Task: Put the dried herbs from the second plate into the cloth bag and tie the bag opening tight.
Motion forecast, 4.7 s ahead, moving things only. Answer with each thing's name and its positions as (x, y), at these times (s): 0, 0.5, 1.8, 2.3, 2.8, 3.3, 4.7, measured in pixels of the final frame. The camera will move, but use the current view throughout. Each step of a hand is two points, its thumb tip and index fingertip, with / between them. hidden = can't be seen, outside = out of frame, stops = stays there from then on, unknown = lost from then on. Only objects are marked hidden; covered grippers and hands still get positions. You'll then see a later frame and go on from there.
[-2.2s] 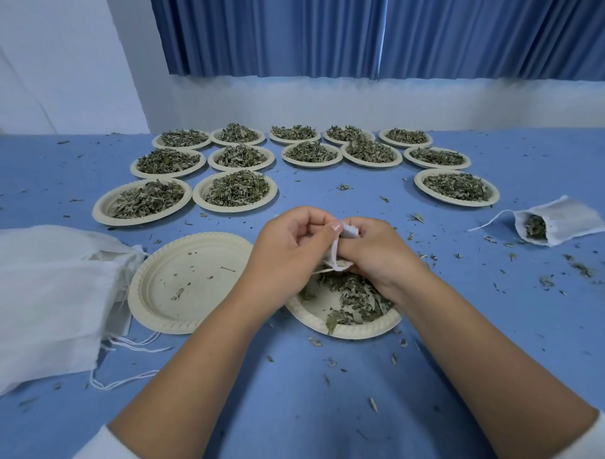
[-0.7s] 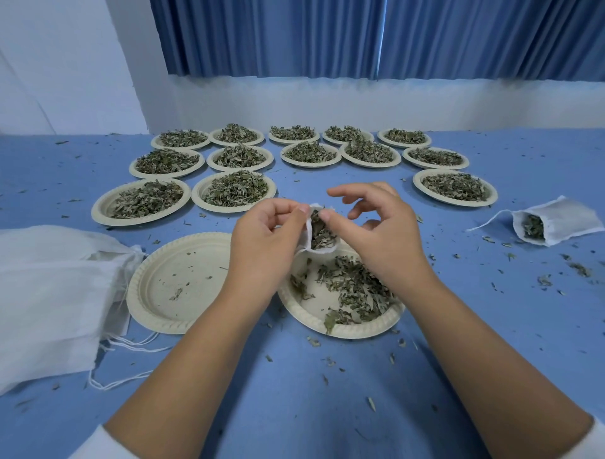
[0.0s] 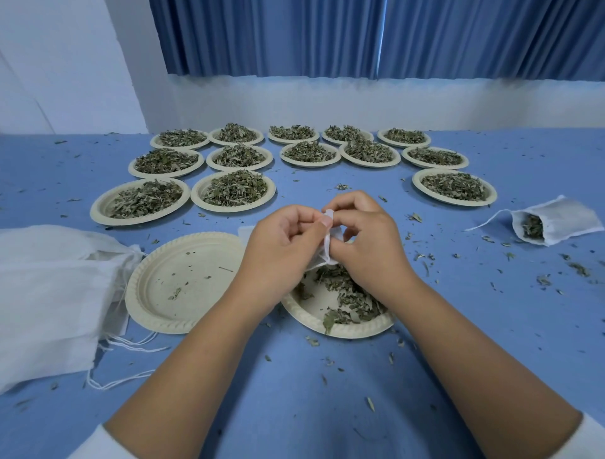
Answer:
white drawstring cloth bag: (323, 238) (324, 239) (312, 232) (309, 230) (308, 228) (298, 219) (279, 233)
bunch of dried herbs: (348, 295) (348, 295) (348, 295) (321, 280) (327, 282) (325, 238) (342, 243)
left hand: (325, 218)/(329, 224) (319, 215)/(324, 221) (292, 207)/(296, 212) (287, 204)/(291, 209) (284, 203)/(290, 207) (279, 197)/(283, 200) (328, 230)/(333, 236)
right hand: (318, 232)/(314, 227) (318, 234)/(314, 241) (330, 247)/(335, 257) (321, 295)/(307, 271) (319, 285)/(309, 272) (330, 250)/(325, 221) (331, 246)/(331, 210)

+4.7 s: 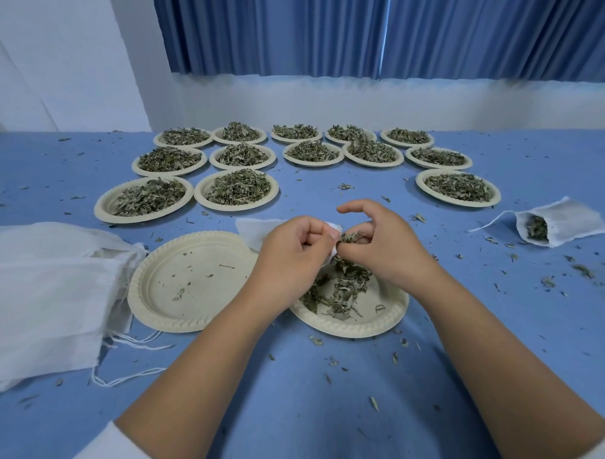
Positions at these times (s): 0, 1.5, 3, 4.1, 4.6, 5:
white drawstring cloth bag: (284, 232) (319, 238) (310, 228) (326, 237) (331, 241) (321, 235)
bunch of dried herbs: (347, 242) (333, 289) stops
left hand: (333, 229)/(337, 235) (333, 233)/(336, 241) (316, 215)/(320, 220) (320, 215)/(327, 225) (325, 219)/(332, 225) (308, 207)/(314, 216)
right hand: (335, 246)/(335, 210) (326, 246)/(333, 229) (323, 220)/(333, 211) (319, 233)/(325, 205) (315, 241)/(320, 230) (320, 224)/(311, 228)

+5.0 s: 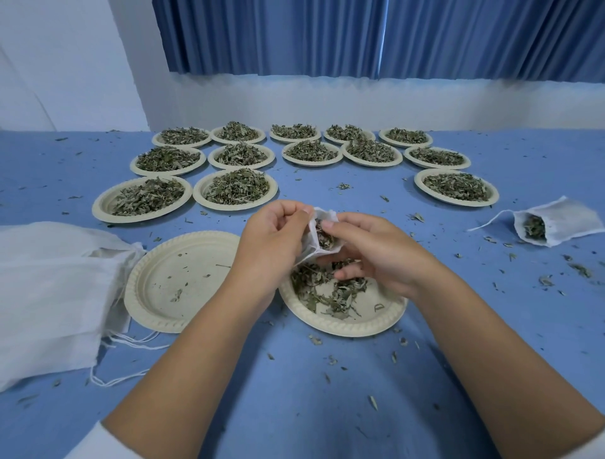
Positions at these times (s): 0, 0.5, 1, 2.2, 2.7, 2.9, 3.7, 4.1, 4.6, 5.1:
white drawstring cloth bag: (320, 235) (328, 236) (317, 242) (313, 229) (313, 228) (313, 228) (304, 223) (318, 240) stops
bunch of dried herbs: (330, 288) (330, 288) (330, 288) (317, 283) (316, 283) (318, 284) (356, 233) (342, 227) (342, 237) (341, 237)
left hand: (307, 206)/(313, 215) (321, 212)/(327, 221) (341, 227)/(349, 238) (292, 203)/(300, 208) (292, 203)/(300, 207) (291, 203)/(298, 207) (283, 197)/(293, 201) (310, 209)/(315, 216) (310, 213)/(321, 218) (315, 217)/(324, 224)
right hand: (319, 223)/(310, 227) (320, 239)/(317, 225) (326, 250)/(323, 243) (314, 299)/(301, 256) (298, 302)/(289, 276) (301, 296)/(290, 281) (336, 242)/(335, 224) (329, 225)/(328, 212) (326, 241)/(319, 230) (321, 244)/(319, 225)

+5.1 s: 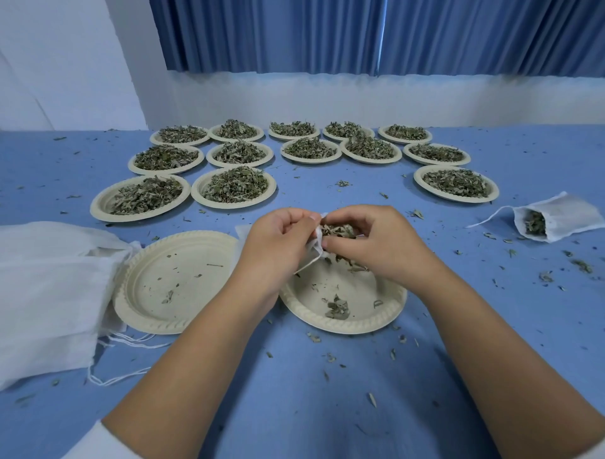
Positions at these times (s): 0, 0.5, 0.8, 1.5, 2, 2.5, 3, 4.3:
white drawstring cloth bag: (314, 239) (314, 233) (317, 233) (311, 232) (317, 229) (330, 245) (316, 231) (308, 226)
bunch of dried herbs: (338, 234) (330, 223) (326, 221) (321, 227) (323, 233) (321, 234) (320, 234) (313, 225)
left hand: (313, 214)/(322, 222) (308, 212)/(316, 219) (308, 211)/(316, 217) (304, 207)/(313, 215) (306, 202)/(315, 215) (328, 225)/(335, 235) (300, 204)/(308, 211) (285, 202)/(294, 201)
right hand: (319, 241)/(317, 223) (336, 231)/(321, 209) (327, 232)/(334, 209) (316, 218)/(314, 219) (316, 225)/(303, 230) (323, 244)/(336, 245) (317, 220)/(329, 228) (345, 240)/(334, 241)

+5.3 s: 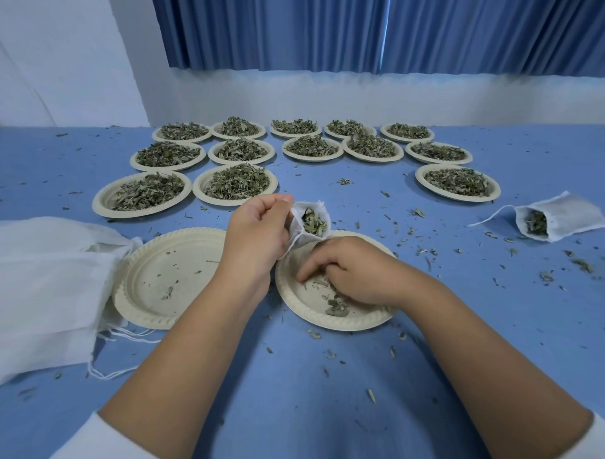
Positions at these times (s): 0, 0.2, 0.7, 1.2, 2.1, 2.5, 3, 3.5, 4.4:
white drawstring cloth bag: (309, 223) (309, 223) (308, 223) (308, 223) (311, 232) (307, 229) (311, 229) (324, 227) (339, 234)
bunch of dried herbs: (314, 221) (314, 221) (313, 221) (313, 221) (322, 223) (323, 224) (324, 225) (326, 225) hidden
left hand: (285, 199)/(293, 198) (285, 199)/(294, 197) (286, 197)/(292, 197) (285, 197)/(292, 196) (301, 203)/(313, 210) (299, 201)/(308, 204) (300, 203)/(308, 206) (308, 198)/(316, 207) (338, 221)/(328, 225)
right hand: (331, 265)/(294, 277) (327, 283)/(304, 272) (314, 273)/(305, 267) (309, 287)/(300, 278) (313, 229)/(316, 214) (309, 231)/(313, 224) (311, 223)/(323, 223) (314, 225)/(303, 227) (324, 232)/(325, 224)

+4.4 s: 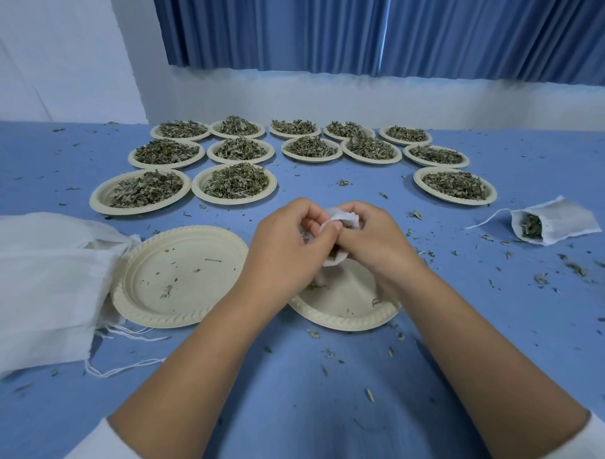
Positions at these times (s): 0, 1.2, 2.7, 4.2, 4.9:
white drawstring cloth bag: (338, 235) (317, 224) (313, 221) (320, 229) (322, 228)
left hand: (338, 221)/(329, 226) (306, 200)/(305, 209) (305, 196)/(301, 208) (318, 203)/(315, 211) (321, 204)/(316, 214)
right hand: (323, 232)/(325, 224) (335, 275)/(320, 278) (325, 239)/(324, 242) (313, 244)/(312, 215) (312, 239)/(311, 228)

